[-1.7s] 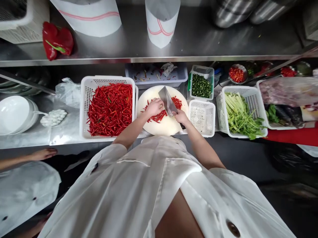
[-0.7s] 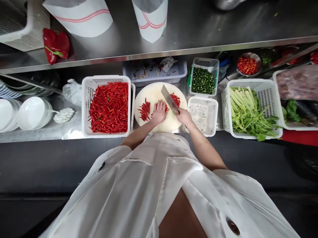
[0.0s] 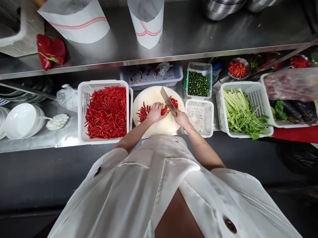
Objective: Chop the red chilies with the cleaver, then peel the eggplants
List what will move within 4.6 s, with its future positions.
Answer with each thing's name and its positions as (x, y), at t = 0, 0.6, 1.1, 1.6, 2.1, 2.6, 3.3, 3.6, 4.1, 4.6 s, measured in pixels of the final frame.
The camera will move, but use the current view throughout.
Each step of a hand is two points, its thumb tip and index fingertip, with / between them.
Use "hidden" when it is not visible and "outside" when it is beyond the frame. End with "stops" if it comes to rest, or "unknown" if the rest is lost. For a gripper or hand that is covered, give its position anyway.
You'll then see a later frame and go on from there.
steel cleaver: (168, 101) (162, 96) (162, 98) (160, 100) (156, 98) (156, 103) (162, 104) (167, 100) stops
bunch of whole red chilies: (163, 110) (165, 111) (162, 113) (160, 114) (159, 115) (158, 118) (154, 116) (161, 111) (161, 111) (164, 111)
left hand: (166, 114)/(164, 106) (167, 113)/(168, 112) (164, 117)/(166, 114) (162, 117)/(164, 114) (161, 118)/(163, 116) (160, 119)/(162, 118) (157, 115)/(154, 105) (165, 113)/(161, 104) (163, 114)/(161, 108) (166, 110)/(166, 110)
right hand: (174, 113)/(174, 113) (169, 109)/(170, 109) (168, 110)/(170, 110) (166, 111)/(168, 111) (164, 111)/(166, 111) (164, 113)/(165, 114) (169, 113)/(169, 114) (173, 111)/(173, 111) stops

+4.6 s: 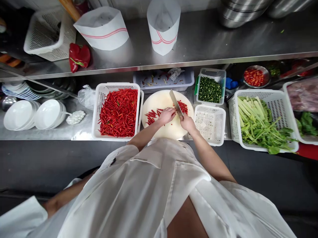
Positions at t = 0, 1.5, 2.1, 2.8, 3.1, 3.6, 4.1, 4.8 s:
steel cleaver: (176, 104) (170, 103) (167, 104) (169, 102) (171, 103) (175, 100) (175, 100) (175, 103)
bunch of whole red chilies: (172, 114) (168, 117) (167, 119) (167, 117) (167, 118) (171, 113) (172, 113) (170, 116)
left hand: (175, 114)/(175, 113) (171, 119)/(172, 116) (169, 120)/(170, 118) (167, 115)/(167, 111) (170, 120)/(168, 109) (173, 116)/(169, 106) (175, 116)/(174, 106) (172, 118)/(173, 116)
right hand: (181, 117)/(181, 115) (175, 114)/(177, 114) (173, 115)/(175, 115) (173, 113)/(172, 113) (177, 114)/(177, 115) (177, 112)/(179, 113) (178, 113)/(179, 113) (180, 114)/(180, 115)

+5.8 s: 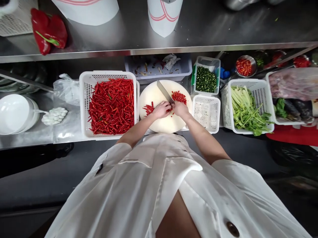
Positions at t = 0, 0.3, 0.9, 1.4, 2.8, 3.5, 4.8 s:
steel cleaver: (165, 93) (164, 93) (163, 95) (162, 98) (174, 97) (165, 92) (163, 94)
left hand: (170, 112)/(171, 111) (169, 112)/(170, 111) (167, 113)/(169, 113) (166, 115)/(167, 114) (171, 108)/(170, 103) (170, 109)/(171, 109) (167, 110)/(168, 110)
right hand: (174, 106)/(175, 107) (173, 108)/(174, 108) (171, 110)/(172, 110) (169, 111)/(170, 112) (180, 109)/(179, 108) (174, 103)/(174, 104) (170, 104)/(171, 106)

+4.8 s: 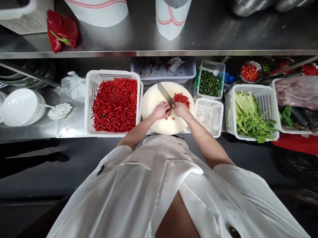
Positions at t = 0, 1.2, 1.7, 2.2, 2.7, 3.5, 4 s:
steel cleaver: (166, 95) (173, 95) (172, 95) (166, 92) (164, 95) (163, 96) (160, 96)
bunch of whole red chilies: (167, 112) (170, 110) (168, 106) (169, 108) (167, 111) (165, 112) (165, 113)
left hand: (169, 110)/(170, 110) (173, 112)/(170, 102) (171, 110)/(170, 103) (171, 108)/(172, 108) (170, 111)/(170, 110) (167, 113)/(168, 111) (167, 115)/(167, 113)
right hand: (172, 104)/(173, 106) (180, 106)/(179, 106) (179, 107)/(178, 106) (174, 102)/(174, 104) (173, 104)/(172, 105) (171, 106)/(171, 108) (170, 108)/(170, 110)

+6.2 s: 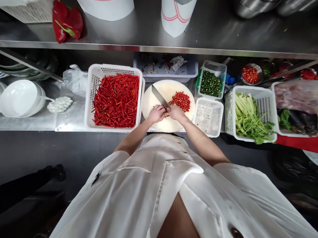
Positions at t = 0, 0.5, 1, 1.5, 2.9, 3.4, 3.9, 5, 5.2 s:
steel cleaver: (160, 97) (160, 93) (162, 92) (173, 87) (175, 100) (175, 99) (166, 94) (160, 95) (161, 97)
bunch of whole red chilies: (164, 114) (162, 110) (160, 109) (158, 108) (166, 108) (169, 108) (168, 108) (165, 111) (165, 113)
left hand: (164, 113)/(165, 112) (163, 109)/(164, 110) (162, 109)/(163, 109) (171, 110)/(170, 110) (169, 109)/(168, 102) (172, 107)/(173, 105) (171, 108)/(172, 109) (167, 113)/(168, 112) (166, 113)/(167, 113)
right hand: (167, 107)/(167, 108) (167, 105)/(167, 107) (166, 103)/(167, 106) (177, 100)/(176, 102) (182, 110)/(181, 111) (182, 111)/(181, 112) (174, 105)/(175, 105) (169, 107)/(170, 108) (169, 109)/(170, 109)

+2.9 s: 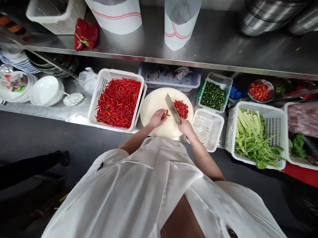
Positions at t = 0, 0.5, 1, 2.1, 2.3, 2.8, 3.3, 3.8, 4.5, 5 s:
steel cleaver: (173, 108) (173, 108) (164, 102) (159, 103) (159, 104) (158, 102) (157, 108) (154, 105) (154, 109) (151, 110)
bunch of whole red chilies: (164, 115) (167, 115) (166, 116) (162, 118) (161, 120) (161, 118) (159, 121) (159, 120) hidden hidden
left hand: (167, 117)/(166, 110) (170, 116)/(171, 113) (168, 116)/(170, 117) (163, 120)/(165, 119) (163, 120)/(164, 120) (161, 122)/(163, 122) (159, 122)/(162, 122) (159, 123)/(161, 122) (157, 125)/(159, 125) (155, 127)/(157, 126)
right hand: (178, 119)/(178, 120) (178, 120)/(178, 121) (171, 113)/(172, 114) (166, 115)/(167, 115) (165, 116)/(167, 117) (164, 117)/(166, 118) (162, 118)/(164, 119) (161, 118)/(164, 118) (159, 120)/(161, 121) (157, 122)/(159, 123)

